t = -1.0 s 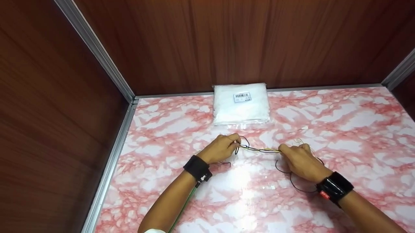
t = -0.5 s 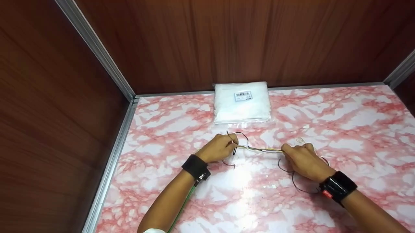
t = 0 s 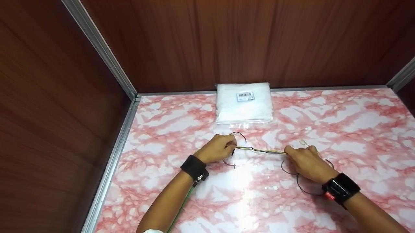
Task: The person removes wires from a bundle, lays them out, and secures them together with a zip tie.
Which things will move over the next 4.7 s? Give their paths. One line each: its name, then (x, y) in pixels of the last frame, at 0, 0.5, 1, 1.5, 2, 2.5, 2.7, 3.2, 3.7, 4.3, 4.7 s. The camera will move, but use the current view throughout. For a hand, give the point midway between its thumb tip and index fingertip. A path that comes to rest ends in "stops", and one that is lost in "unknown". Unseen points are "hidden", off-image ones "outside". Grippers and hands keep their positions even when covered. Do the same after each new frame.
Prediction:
bundle of thin colored wires: (270, 151) (271, 150) (272, 152) (271, 150) (272, 150) (272, 149) (272, 149) (270, 148) (264, 148) (260, 147) (267, 143)
left hand: (238, 145) (236, 143) (234, 143) (234, 145) (235, 144) (234, 142) (232, 143) (228, 144) (225, 142) (226, 140) (237, 136)
right hand: (290, 157) (295, 158) (292, 155) (242, 148) (239, 144) (241, 144) (241, 145) (240, 151) (235, 162) (258, 151) (242, 135)

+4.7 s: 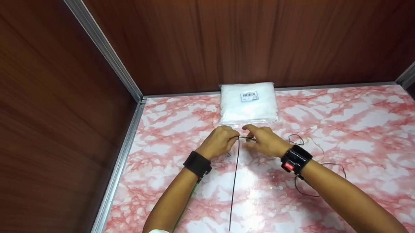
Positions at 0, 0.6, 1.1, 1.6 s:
bundle of thin colored wires: (271, 142) (262, 141) (261, 142) (262, 136)
left hand: (241, 136) (232, 138) (218, 138) (218, 135)
right hand: (246, 135) (267, 143) (295, 145) (316, 139)

